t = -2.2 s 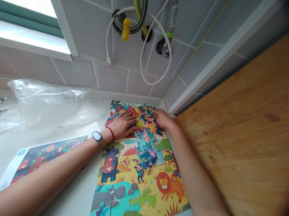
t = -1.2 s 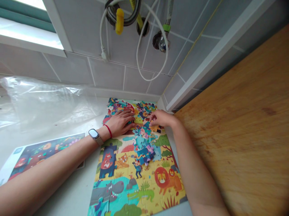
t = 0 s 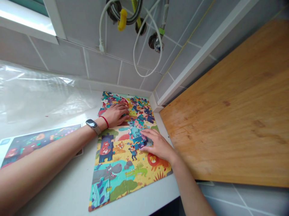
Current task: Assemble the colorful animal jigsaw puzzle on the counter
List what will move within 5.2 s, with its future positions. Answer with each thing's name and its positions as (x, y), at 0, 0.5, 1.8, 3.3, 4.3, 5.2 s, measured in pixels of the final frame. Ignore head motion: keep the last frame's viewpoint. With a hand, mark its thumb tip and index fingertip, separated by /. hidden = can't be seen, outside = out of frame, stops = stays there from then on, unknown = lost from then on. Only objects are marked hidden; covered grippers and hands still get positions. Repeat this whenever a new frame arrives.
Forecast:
purple puzzle piece: (144, 140) (152, 144) (154, 150) (160, 160) stops
left hand: (130, 117)/(129, 115) (130, 116)/(129, 115) (130, 116)/(130, 114) (133, 132)/(135, 129) (137, 124)/(140, 116) (140, 128)/(142, 125)
right hand: (142, 149)/(140, 133) (152, 150)/(150, 141) (149, 150)/(146, 141) (137, 131)/(137, 122) (144, 122)/(145, 114) (139, 112)/(138, 107)

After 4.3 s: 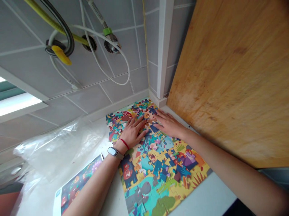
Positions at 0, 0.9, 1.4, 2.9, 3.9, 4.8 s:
left hand: (147, 130)/(146, 120) (150, 135)/(152, 130) (144, 126)/(145, 128) (127, 123)/(120, 115) (116, 131)/(118, 121) (111, 137)/(110, 131)
right hand: (154, 125)/(151, 115) (143, 117)/(140, 112) (143, 108)/(141, 105) (134, 126)/(130, 121) (135, 120)/(133, 115) (133, 117)/(131, 113)

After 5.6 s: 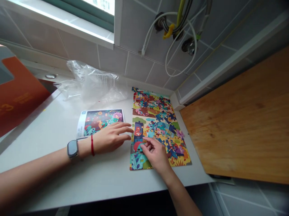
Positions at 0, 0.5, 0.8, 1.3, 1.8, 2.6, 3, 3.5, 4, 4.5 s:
left hand: (122, 137)/(131, 140) (122, 147)/(134, 147) (123, 147)/(134, 146) (127, 151)/(137, 145) (127, 154)/(136, 146) (127, 153)/(135, 147) (127, 153)/(133, 147) (128, 153)/(134, 148) (133, 172)/(130, 172) (132, 172)/(128, 172)
right hand: (142, 145)/(141, 139) (142, 146)/(138, 140) (143, 152)/(140, 144) (136, 173)/(138, 157) (138, 170)/(140, 156) (136, 167)/(137, 156) (135, 171)/(136, 156) (136, 170)/(136, 161) (138, 168)/(136, 160) (140, 165)/(136, 160)

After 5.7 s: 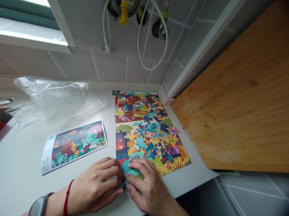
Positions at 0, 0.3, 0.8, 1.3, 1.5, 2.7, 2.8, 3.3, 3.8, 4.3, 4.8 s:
dark blue edge puzzle piece: (164, 127) (164, 127) (164, 127) (164, 127) (164, 127) (165, 127) (165, 127) (161, 119) (131, 126) (121, 128) (121, 128)
left hand: (120, 186)/(121, 189) (134, 177)/(132, 182) (120, 152)/(123, 154) (114, 150)/(120, 153) (114, 149)/(120, 153) (115, 150)/(121, 153) (114, 150)/(121, 153) (116, 149)/(121, 153) (112, 145)/(117, 143) (112, 147)/(118, 142) (113, 148)/(118, 143)
right hand: (130, 184)/(125, 177) (137, 186)/(132, 183) (161, 117)/(162, 110) (164, 115)/(162, 107) (164, 113)/(162, 106) (166, 133)/(163, 122) (166, 132)/(163, 124) (162, 120)/(160, 116) (132, 125)/(131, 123) (123, 124)/(121, 122) (123, 125)/(120, 123)

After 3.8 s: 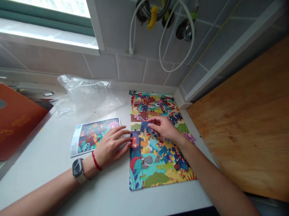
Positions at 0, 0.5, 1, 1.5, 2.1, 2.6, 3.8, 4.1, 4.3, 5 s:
dark blue edge puzzle piece: (145, 127) (135, 127) stops
left hand: (127, 142)/(132, 141) (127, 143)/(133, 140) (128, 145)/(132, 141) (127, 144)/(132, 141) (133, 156)/(135, 139) (132, 186)/(142, 151) (133, 206)/(147, 176) (133, 205)/(147, 178) (136, 201)/(146, 178) (135, 203)/(145, 174)
right hand: (147, 126)/(146, 123) (137, 123)/(135, 122) (137, 124)/(135, 122) (137, 125)/(134, 122) (137, 126)/(134, 122) (138, 126)/(135, 122) (137, 126)/(134, 122) (138, 125)/(135, 122) (138, 122)/(135, 121) (140, 117)/(137, 117)

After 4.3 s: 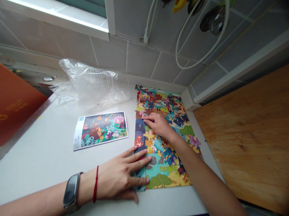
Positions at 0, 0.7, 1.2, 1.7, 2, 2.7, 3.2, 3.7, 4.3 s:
left hand: (137, 202)/(149, 179) (138, 204)/(149, 175) (136, 207)/(149, 172) (140, 195)/(146, 173) (141, 177)/(145, 170) (139, 171)/(145, 166) (137, 178)/(138, 177) (138, 176)/(139, 176) (138, 175)/(138, 176)
right hand: (143, 120)/(140, 118) (147, 115)/(143, 114) stops

